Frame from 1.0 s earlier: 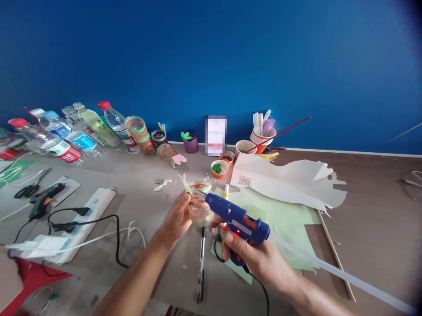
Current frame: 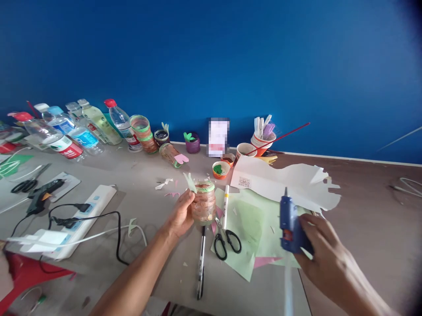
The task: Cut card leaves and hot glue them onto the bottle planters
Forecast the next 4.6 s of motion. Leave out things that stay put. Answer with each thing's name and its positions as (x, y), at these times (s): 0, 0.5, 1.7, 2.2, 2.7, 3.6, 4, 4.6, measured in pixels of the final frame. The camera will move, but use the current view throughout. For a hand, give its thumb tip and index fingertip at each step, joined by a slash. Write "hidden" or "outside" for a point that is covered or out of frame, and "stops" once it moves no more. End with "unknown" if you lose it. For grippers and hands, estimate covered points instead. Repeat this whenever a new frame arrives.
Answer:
blue hot glue gun: (290, 226) (295, 241) (326, 253) stops
left hand: (194, 192)/(205, 190) (195, 194)/(205, 191) (202, 197)/(210, 191) (204, 198)/(210, 189) (200, 199)/(209, 189) (198, 205)/(210, 188) (203, 199)/(207, 189) (186, 187)/(206, 181)
right hand: (294, 240)/(290, 220) (302, 254)/(300, 235) (211, 209)/(223, 183) (208, 200)/(215, 180) unknown

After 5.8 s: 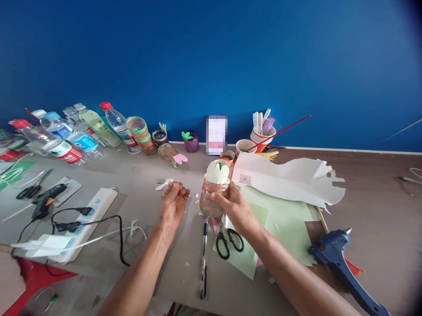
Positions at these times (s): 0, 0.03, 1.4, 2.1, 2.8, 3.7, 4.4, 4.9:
twine-wrapped bottle planter with pale green leaves: (214, 194) (214, 194) (215, 194) (211, 192) (206, 190) (203, 187) (194, 183) (201, 188)
left hand: (179, 182)/(177, 186) (180, 183)/(178, 188) (169, 181)/(176, 183) (204, 203)/(214, 184) (207, 205)/(210, 185) (207, 204)/(206, 180) (197, 196)/(197, 176) (204, 201)/(204, 184)
right hand: (211, 192)/(213, 183) (211, 192)/(213, 183) (214, 190)/(215, 178) (211, 190)/(211, 186) (221, 186)/(219, 177) (209, 201)/(213, 182) (245, 173)/(243, 161) (350, 285)/(356, 262)

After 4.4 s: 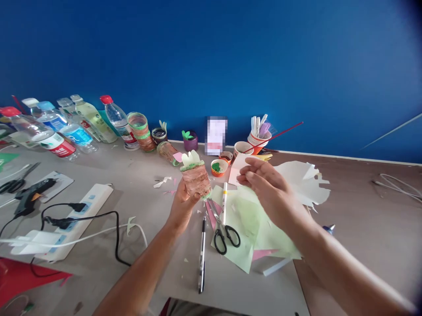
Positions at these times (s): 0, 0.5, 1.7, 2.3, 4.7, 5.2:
blue hot glue gun: (327, 231) (327, 231) hidden (239, 201) (236, 204) (231, 207)
twine-wrapped bottle planter with pale green leaves: (196, 180) (202, 185) stops
left hand: (200, 192)/(198, 174) (205, 197)/(205, 181) (207, 196)/(207, 183) (209, 193)/(203, 178) (212, 197)/(204, 178) (212, 197)/(202, 179)
right hand: (247, 170)/(244, 160) (333, 276)/(338, 256) unknown

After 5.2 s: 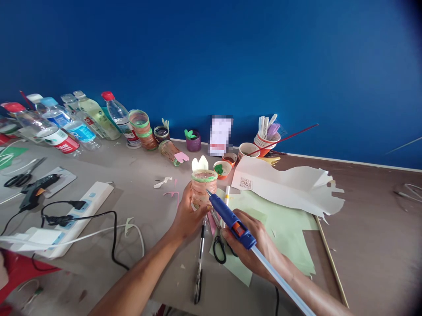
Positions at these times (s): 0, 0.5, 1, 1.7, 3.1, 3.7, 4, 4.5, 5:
blue hot glue gun: (232, 221) (233, 222) (232, 222) (232, 223) (261, 240) (296, 255) (296, 255) (271, 261) (271, 261)
twine-wrapped bottle planter with pale green leaves: (204, 189) (202, 188) (204, 189) (203, 189) (198, 185) (199, 186) (188, 178) (169, 171) (157, 169)
left hand: (213, 203)/(203, 182) (212, 202)/(204, 182) (214, 203)/(204, 183) (212, 202)/(203, 181) (205, 198)/(200, 182) (206, 197)/(201, 182) (198, 192)/(192, 178) (181, 183)/(172, 168) (171, 179)/(162, 168)
right hand: (225, 226)/(233, 235) (226, 225)/(238, 235) (225, 225)/(237, 236) (226, 228)/(236, 237) (278, 249)/(271, 227) (301, 270)/(299, 252) (302, 271)/(302, 253) (315, 269)/(315, 247) (216, 200)/(208, 201)

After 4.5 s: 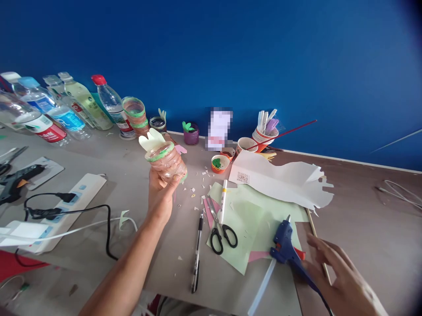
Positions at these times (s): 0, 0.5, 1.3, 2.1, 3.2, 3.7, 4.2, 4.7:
twine-wrapped bottle planter with pale green leaves: (167, 162) (155, 160) (168, 165) (200, 181) (200, 181) (199, 181) (200, 181) (197, 178)
tiny pale card cutout: (193, 190) (193, 190) (191, 192) (203, 180) (201, 182) (201, 182) (200, 181) (199, 177)
left hand: (180, 174)/(171, 160) (170, 170)/(160, 159) (181, 176)/(171, 163) (208, 194)/(203, 173) (209, 194)/(201, 172) (210, 195)/(204, 174) (209, 194)/(202, 173) (204, 190)/(197, 172)
right hand: (306, 257)/(306, 237) (215, 193)/(206, 194) (195, 196)/(194, 196) (210, 176)/(209, 184) (209, 178)/(206, 186) (210, 180)/(206, 184) (228, 167)/(232, 169) (240, 187)/(234, 186)

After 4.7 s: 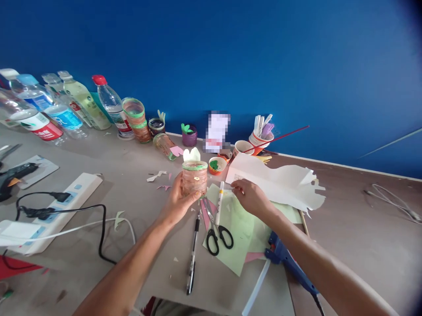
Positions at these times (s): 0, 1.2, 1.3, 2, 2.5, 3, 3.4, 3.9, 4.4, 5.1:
blue hot glue gun: (277, 250) (277, 250) (277, 250) (277, 250) (277, 250) (277, 250) (277, 250) (282, 247) (364, 272) (252, 212)
twine-wrapped bottle planter with pale green leaves: (194, 179) (196, 179) (196, 178) (199, 182) (201, 182) stops
tiny pale card cutout: (196, 178) (198, 179) (198, 178) (201, 182) (202, 183) (202, 182) (202, 183) stops
left hand: (201, 191)/(195, 173) (203, 192)/(198, 175) (202, 192)/(198, 175) (206, 194)/(201, 175) (206, 196)/(202, 176) (206, 196)/(204, 178) (206, 196)/(204, 177) (209, 199)/(207, 179) stops
right hand: (236, 188)/(230, 188) (229, 190)/(227, 192) (229, 190)/(227, 193) (219, 181)/(221, 186) (235, 204)/(237, 210) (244, 217)/(241, 223) (276, 235)/(272, 234) (292, 268)/(288, 245) (333, 287)/(313, 255) (234, 225)/(230, 218)

